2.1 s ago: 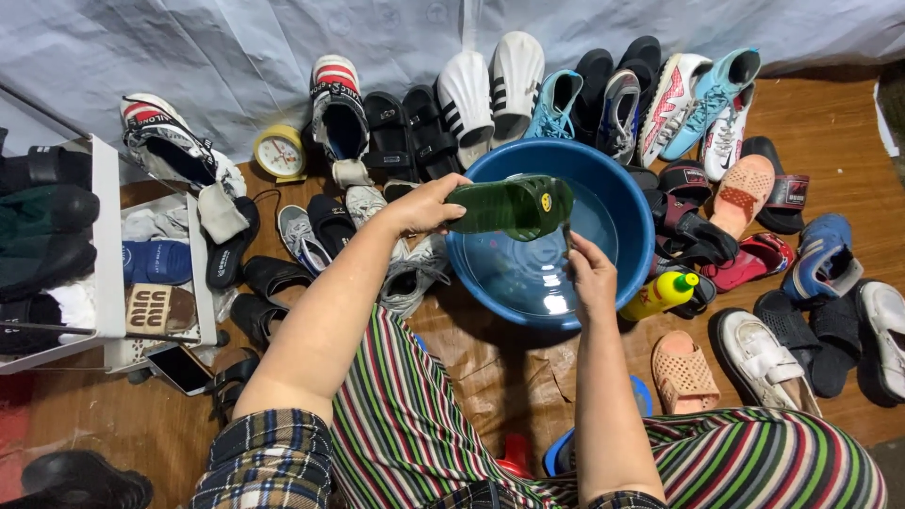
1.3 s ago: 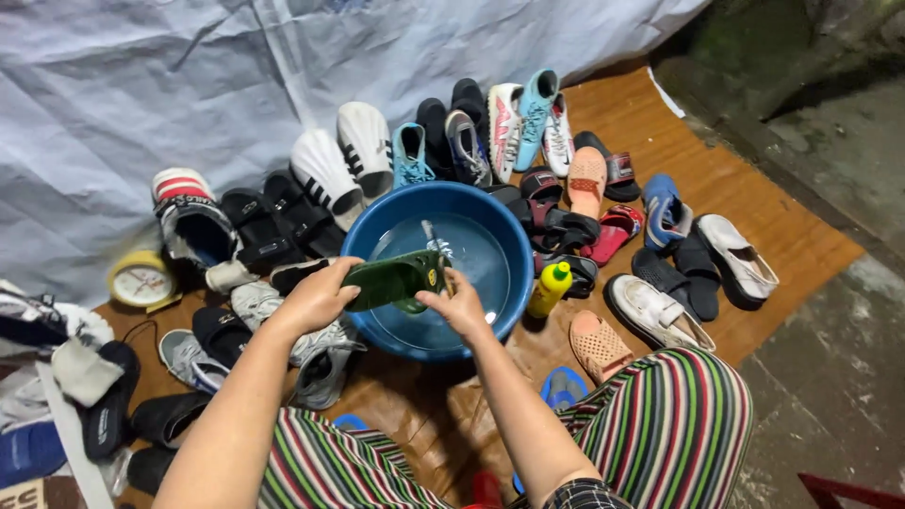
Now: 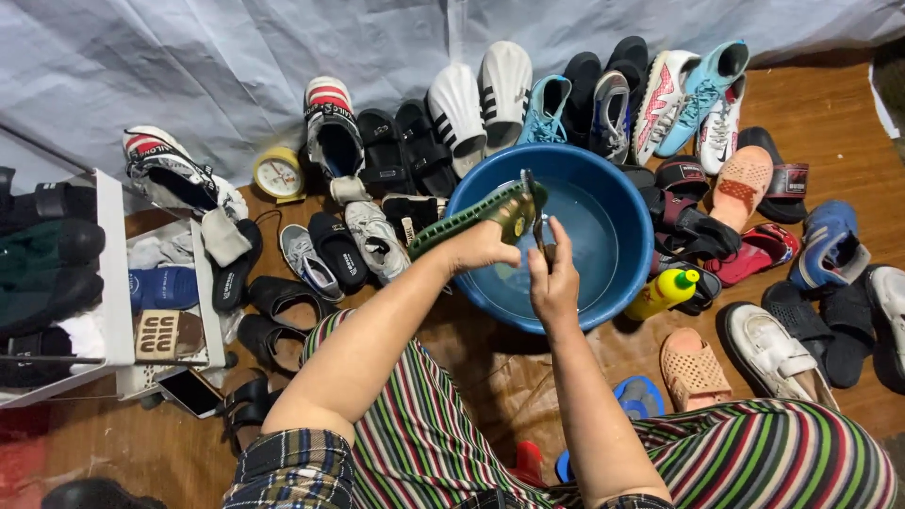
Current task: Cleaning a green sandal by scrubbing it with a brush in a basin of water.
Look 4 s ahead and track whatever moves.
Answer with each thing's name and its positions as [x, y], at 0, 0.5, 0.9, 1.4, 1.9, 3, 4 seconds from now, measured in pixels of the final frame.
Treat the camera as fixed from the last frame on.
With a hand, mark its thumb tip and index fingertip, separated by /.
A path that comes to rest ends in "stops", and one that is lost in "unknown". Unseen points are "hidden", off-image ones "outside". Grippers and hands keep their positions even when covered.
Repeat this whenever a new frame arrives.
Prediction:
green slide sandal: [478, 216] [450, 208] [454, 207] [457, 203] [457, 203] [481, 211] [482, 206]
dark toothbrush: [537, 223] [523, 218] [524, 224] [547, 287] [525, 222] stops
left hand: [519, 270]/[532, 223] [487, 244]/[483, 232] [489, 242]/[484, 231] [497, 245]/[499, 226] [458, 156]/[499, 175] [458, 160]/[519, 175] [459, 152]/[513, 169]
right hand: [534, 250]/[553, 219] [536, 252]/[532, 229] [536, 252]/[531, 231] [558, 293]/[557, 291] [538, 255]/[534, 227] stops

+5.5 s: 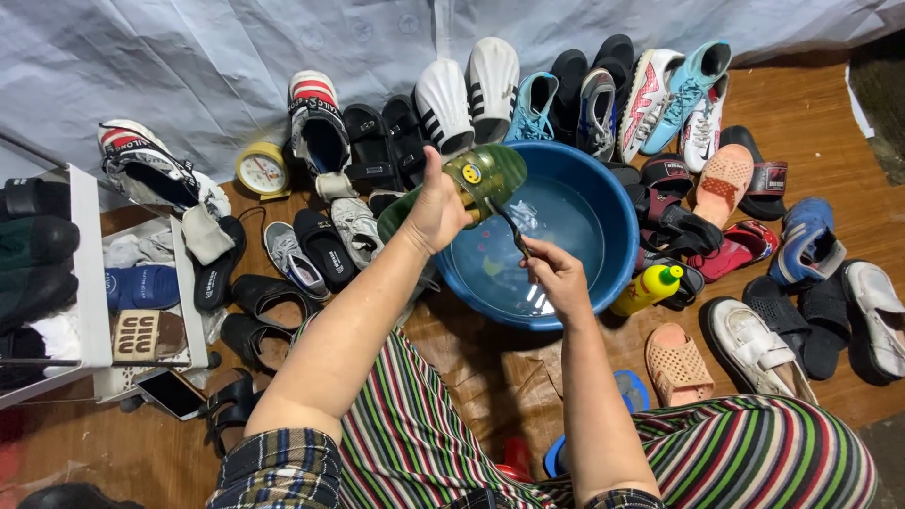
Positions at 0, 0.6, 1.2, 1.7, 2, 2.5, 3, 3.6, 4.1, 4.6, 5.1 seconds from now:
green slide sandal: [470, 184] [467, 183] [487, 181] [497, 188] [477, 185] [456, 192] [459, 197] [456, 197] [449, 193] [453, 192] [467, 189]
dark toothbrush: [515, 233] [524, 225] [489, 235] [526, 237] [527, 233] [527, 235] [535, 232] [532, 237] [539, 237] [526, 247] [537, 246]
left hand: [423, 140]/[488, 147] [418, 137]/[478, 149] [424, 140]/[481, 153] [437, 134]/[500, 152] [490, 146]/[485, 152] [497, 192]/[487, 174] [497, 200]/[487, 182] [486, 198]/[479, 182] [486, 201]/[482, 183] [482, 210]/[475, 195] [486, 223]/[478, 207]
right hand: [530, 261]/[525, 239] [529, 255]/[529, 232] [492, 264]/[488, 244] [521, 255]/[526, 236] [521, 258]/[525, 239] [535, 256]/[533, 236] [542, 252]/[539, 234] [543, 258]/[538, 242] [552, 260]/[547, 244] [546, 269]/[538, 249] [544, 260]/[541, 241]

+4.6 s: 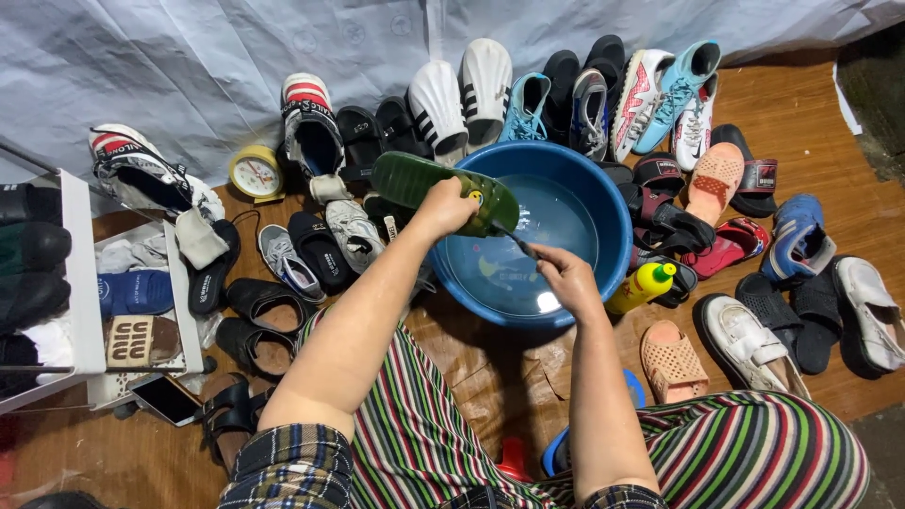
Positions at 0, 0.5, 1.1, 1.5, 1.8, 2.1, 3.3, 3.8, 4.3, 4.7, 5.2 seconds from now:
green slide sandal: [447, 191] [461, 188] [469, 184] [482, 172] [485, 206] [478, 218] [533, 241] [516, 217] [538, 209] [551, 204] [518, 205]
dark toothbrush: [520, 245] [532, 244] [516, 248] [563, 228] [522, 246] [546, 239] [529, 216] [552, 234] [561, 239] [602, 213] [559, 193]
left hand: [476, 209]/[469, 194] [480, 222]/[472, 206] [474, 215]/[473, 202] [465, 198]/[463, 196] [473, 219]/[478, 202] [471, 214]/[482, 189] [518, 257]/[542, 208] unknown
right hand: [541, 266]/[533, 247] [538, 258]/[536, 238] [525, 262]/[523, 252] [577, 257]/[574, 244] [541, 266]/[535, 255] [561, 262]/[557, 252] [513, 255]/[512, 253] [537, 241]/[539, 257] [560, 234]/[559, 254] [580, 225]/[581, 243] [546, 222]/[537, 221]

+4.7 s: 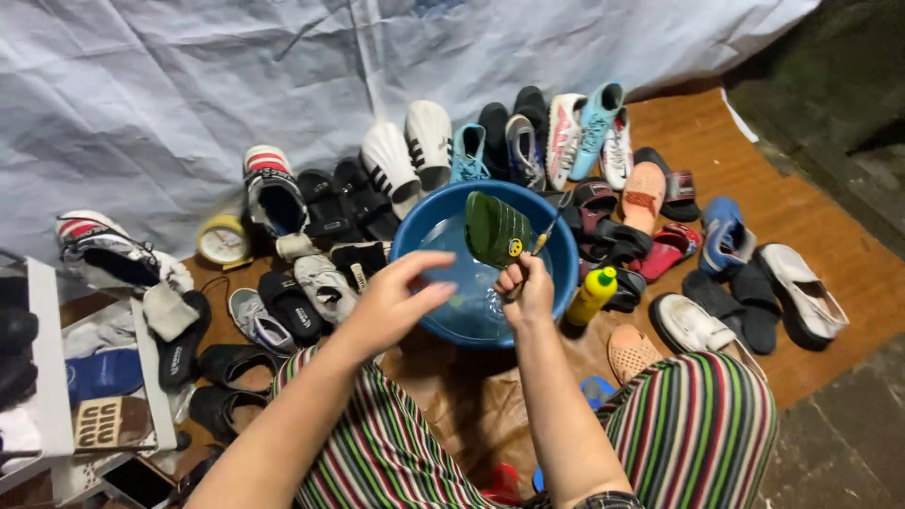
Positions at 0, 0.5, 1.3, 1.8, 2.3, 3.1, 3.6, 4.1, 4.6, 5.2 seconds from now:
green slide sandal: [498, 233] [466, 238] [434, 225] [434, 222] [430, 220] [416, 233] [424, 232] [422, 229] [425, 233] [431, 240]
dark toothbrush: [544, 238] [501, 223] [498, 243] [504, 247] [473, 253] [495, 250] [505, 254] [497, 261] [472, 266] [494, 261]
left hand: [449, 292]/[453, 266] [454, 241]/[444, 239] [417, 228]/[410, 228] [413, 225]/[415, 226] [411, 224]/[401, 221] [412, 232]/[398, 235] [406, 226]/[398, 228] [405, 226]/[401, 227] [411, 230]/[419, 234] [416, 232]/[422, 237]
right hand: [526, 251]/[529, 267] [493, 250]/[485, 251] [507, 261]/[504, 249] [506, 262]/[506, 250] [483, 271]/[483, 260] [510, 275]/[504, 263] [517, 279]/[515, 266] [506, 282]/[503, 267] [485, 281]/[480, 268] [503, 277]/[499, 265]

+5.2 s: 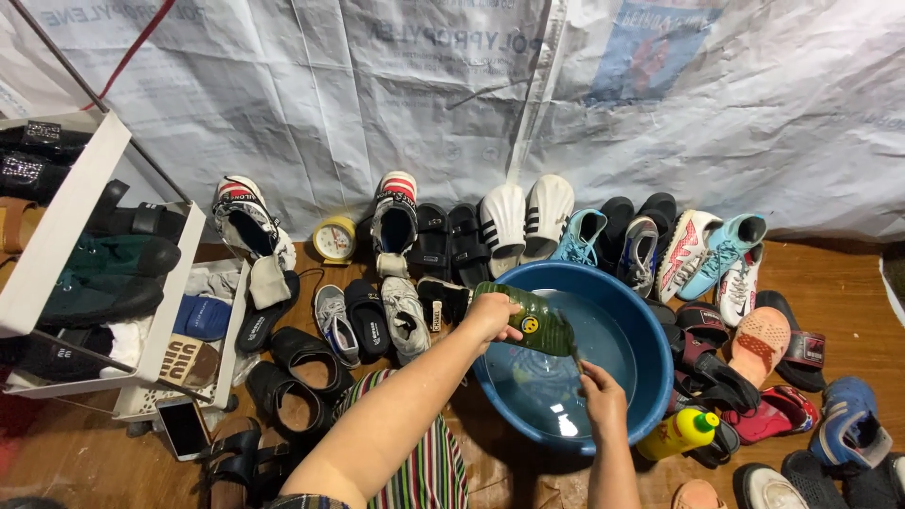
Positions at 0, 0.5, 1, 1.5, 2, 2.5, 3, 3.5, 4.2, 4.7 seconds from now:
green slide sandal: [527, 320] [523, 311] [520, 308] [526, 315] [526, 314] [526, 297] [529, 304] stops
dark toothbrush: [577, 359] [587, 354] [565, 361] [550, 364] [574, 360] [579, 346] [574, 345] [571, 346] [564, 326] [554, 323]
right hand: [583, 379]/[581, 365] [597, 385]/[595, 372] [574, 385]/[570, 368] [559, 382]/[554, 365] [579, 380]/[578, 364] [586, 378]/[587, 362] [580, 372]/[582, 359] [579, 374]/[579, 362] [570, 357]/[572, 342] [561, 357]/[561, 338]

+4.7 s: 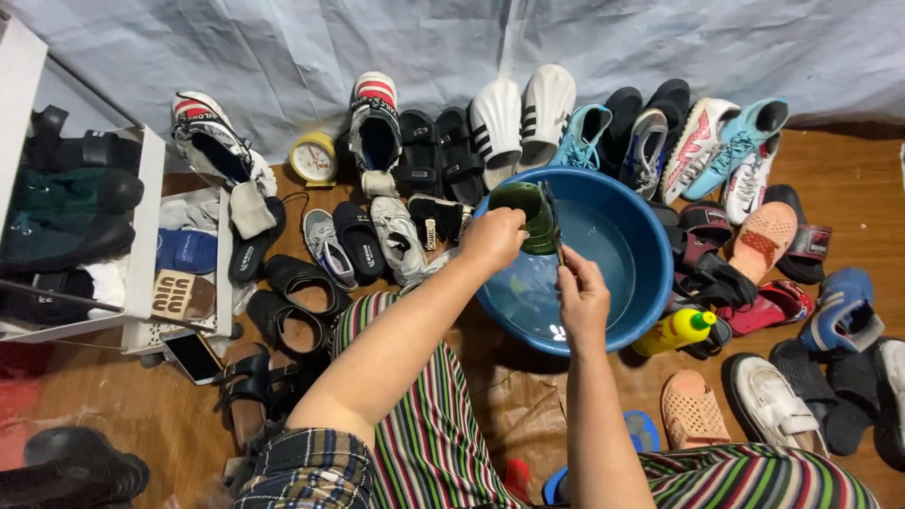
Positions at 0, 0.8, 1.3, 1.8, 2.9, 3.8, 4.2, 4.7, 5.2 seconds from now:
green slide sandal: [526, 216] [524, 211] [527, 211] [498, 216] [502, 225] [509, 235] [517, 235] [520, 220] [526, 216]
dark toothbrush: [556, 233] [564, 241] [568, 245] [537, 309] [528, 246] [549, 247] [543, 266] [561, 256] [521, 274]
left hand: [521, 233]/[516, 234] [520, 226]/[516, 228] [523, 228]/[516, 229] [488, 211]/[476, 211] [496, 231]/[490, 226] [502, 231]/[501, 218] [521, 221]/[513, 219] [505, 177]/[523, 211] [486, 170]/[520, 207]
right hand: [563, 269]/[564, 249] [571, 275]/[572, 256] [569, 282]/[572, 262] [556, 319]/[551, 323] [541, 282]/[540, 265] [564, 283]/[560, 266] [551, 286]/[546, 270] [569, 284]/[566, 265] [525, 298]/[525, 282]

